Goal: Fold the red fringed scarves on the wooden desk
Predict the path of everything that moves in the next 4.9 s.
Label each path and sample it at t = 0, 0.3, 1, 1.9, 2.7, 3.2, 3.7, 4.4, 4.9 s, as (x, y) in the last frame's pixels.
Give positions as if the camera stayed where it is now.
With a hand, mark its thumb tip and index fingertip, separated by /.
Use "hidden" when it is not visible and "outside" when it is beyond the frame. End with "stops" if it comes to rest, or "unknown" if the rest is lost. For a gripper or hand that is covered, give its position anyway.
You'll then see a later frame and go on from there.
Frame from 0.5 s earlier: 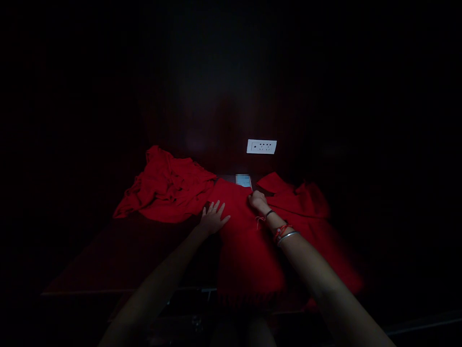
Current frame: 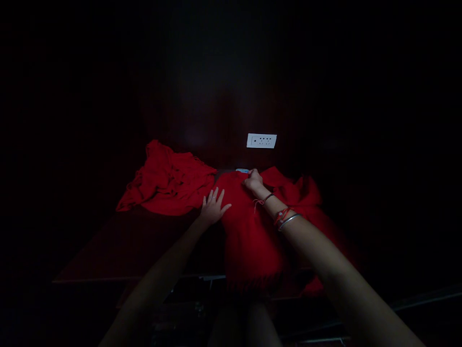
red fringed scarf: (244, 212) (235, 177) (281, 209) (277, 204) (267, 200) (269, 183) (232, 210) (241, 214) (243, 218)
left hand: (229, 203)/(222, 190) (184, 181)/(179, 172) (249, 206)/(247, 193) (245, 217)/(245, 201) (231, 221)/(232, 196) (190, 169)/(190, 158) (187, 219)/(183, 209) (235, 226)/(230, 212) (232, 209)/(232, 205)
right hand: (244, 183)/(247, 174) (239, 124)/(239, 114) (312, 197)/(316, 190) (302, 174)/(305, 166) (294, 165)/(297, 158) (309, 165)/(312, 156) (265, 197)/(269, 190) (272, 219)/(273, 196) (274, 227)/(276, 196)

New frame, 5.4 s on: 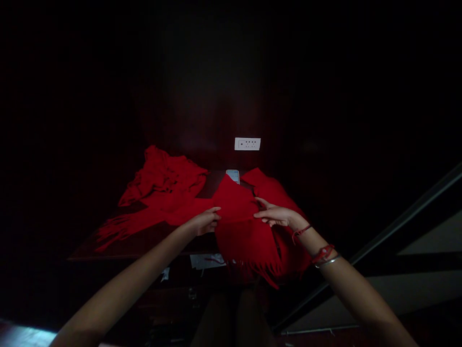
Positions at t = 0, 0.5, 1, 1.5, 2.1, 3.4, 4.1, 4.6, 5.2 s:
red fringed scarf: (232, 214) (232, 212) (235, 205) (228, 212) (232, 213) (231, 210) (225, 212) (227, 213) (229, 209)
left hand: (220, 217)/(222, 206) (217, 194)/(213, 193) (220, 183)/(219, 178) (214, 218)/(216, 206) (215, 220)/(218, 208) (221, 221)/(207, 207) (212, 210)/(210, 204) (222, 211)/(220, 201) (216, 182)/(214, 183)
right hand: (257, 216)/(255, 200) (247, 202)/(253, 190) (251, 193)/(251, 183) (222, 209)/(227, 206) (235, 195)/(235, 198) (226, 194)/(220, 197) (224, 205)/(226, 193) (231, 207)/(235, 197) (247, 178)/(246, 177)

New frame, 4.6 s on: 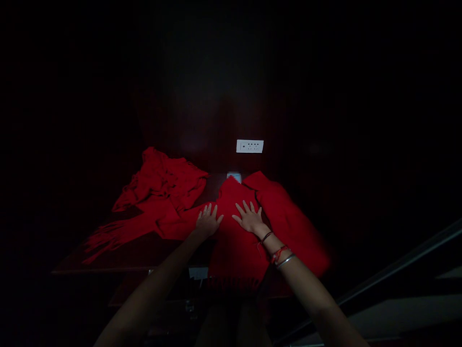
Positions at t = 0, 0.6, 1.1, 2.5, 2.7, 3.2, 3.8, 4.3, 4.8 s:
red fringed scarf: (227, 220) (230, 215) (230, 213) (231, 210) (231, 212) (227, 218) stops
left hand: (222, 218)/(220, 207) (216, 187)/(214, 188) (220, 197)/(220, 197) (222, 184)/(220, 181) (218, 185)/(213, 181) (220, 192)/(219, 187) (228, 190)/(227, 181) (215, 202)/(216, 194) (227, 212)/(226, 200)
right hand: (232, 214)/(236, 202) (249, 182)/(248, 181) (233, 179)/(234, 179) (245, 165)/(244, 160) (242, 170)/(240, 163) (233, 201)/(235, 192) (230, 209)/(235, 199) (229, 208)/(235, 198) (234, 210)/(240, 200)

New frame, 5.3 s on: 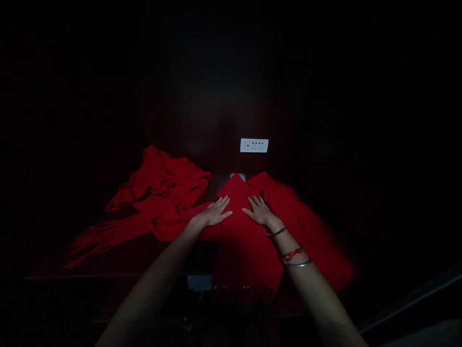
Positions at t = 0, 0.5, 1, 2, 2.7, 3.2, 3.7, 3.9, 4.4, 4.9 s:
red fringed scarf: (231, 222) (231, 222) (231, 222) (231, 222) (231, 222) (223, 221) (218, 217) (214, 217) (228, 224) (230, 219)
left hand: (232, 212)/(230, 198) (215, 205)/(217, 191) (200, 205)/(210, 195) (220, 221)/(227, 212) (192, 212)/(202, 202) (152, 220)/(156, 202) (118, 179)/(129, 173) (129, 151)/(137, 145) (208, 191)/(211, 188) (208, 189)/(204, 186)
right hand: (242, 208)/(248, 197) (232, 207)/(230, 198) (222, 224)/(222, 212) (234, 220)/(238, 207) (235, 228)/(237, 213) (236, 229)/(238, 214) (170, 220)/(171, 206) (170, 198)/(170, 190) (219, 188)/(218, 182) (231, 176)/(230, 167)

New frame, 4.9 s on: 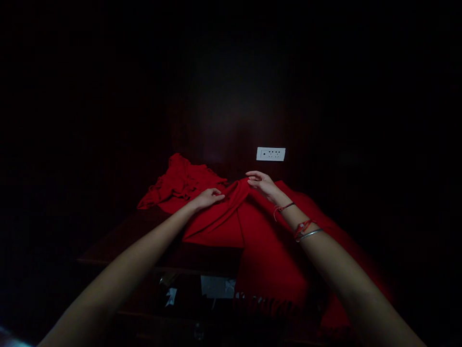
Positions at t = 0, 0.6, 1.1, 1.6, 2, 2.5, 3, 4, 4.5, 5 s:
red fringed scarf: (245, 227) (247, 229) (245, 225) (243, 217) (253, 224) (253, 225) (243, 215) (251, 220) (252, 220) (258, 233)
left hand: (226, 195)/(221, 192) (236, 185)/(233, 171) (215, 179)/(216, 172) (223, 170)/(228, 167) (241, 180)/(254, 180) (235, 174)/(240, 173) (216, 170)/(221, 161) (209, 200)/(206, 199) (238, 193)/(237, 185) (248, 210)/(251, 201)
right hand: (248, 183)/(248, 174) (246, 187)/(246, 186) (258, 182)/(258, 175) (250, 173)/(251, 161) (274, 178)/(267, 166) (262, 168)/(260, 169) (234, 156)/(236, 150) (290, 180)/(279, 172) (263, 160)/(258, 155) (261, 199)/(259, 191)

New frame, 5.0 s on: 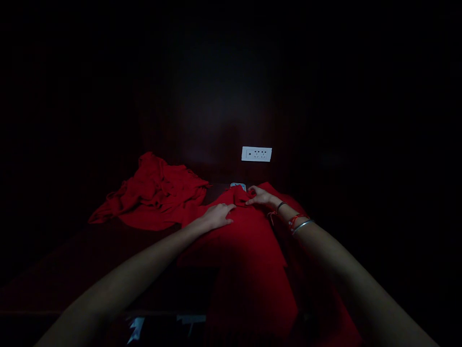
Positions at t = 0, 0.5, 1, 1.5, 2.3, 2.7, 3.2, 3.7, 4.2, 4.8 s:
red fringed scarf: (242, 246) (242, 241) (242, 245) (239, 247) (235, 249) (236, 249) (236, 250) (230, 254) stops
left hand: (231, 218)/(235, 207) (227, 202)/(231, 195) (242, 219)/(241, 214) (234, 216)/(235, 216) (235, 212)/(237, 212) (237, 210)/(237, 208) (241, 215)/(243, 205) (236, 213)/(239, 205) (238, 221)/(241, 211) (238, 218)/(244, 208)
right hand: (246, 205)/(244, 195) (251, 182)/(246, 177) (243, 211)/(247, 212) (246, 212)/(243, 208) (242, 212)/(245, 218) (241, 216)/(239, 208) (244, 226)/(242, 212) (243, 236)/(242, 214) (253, 219)/(248, 215) (244, 231)/(243, 231)

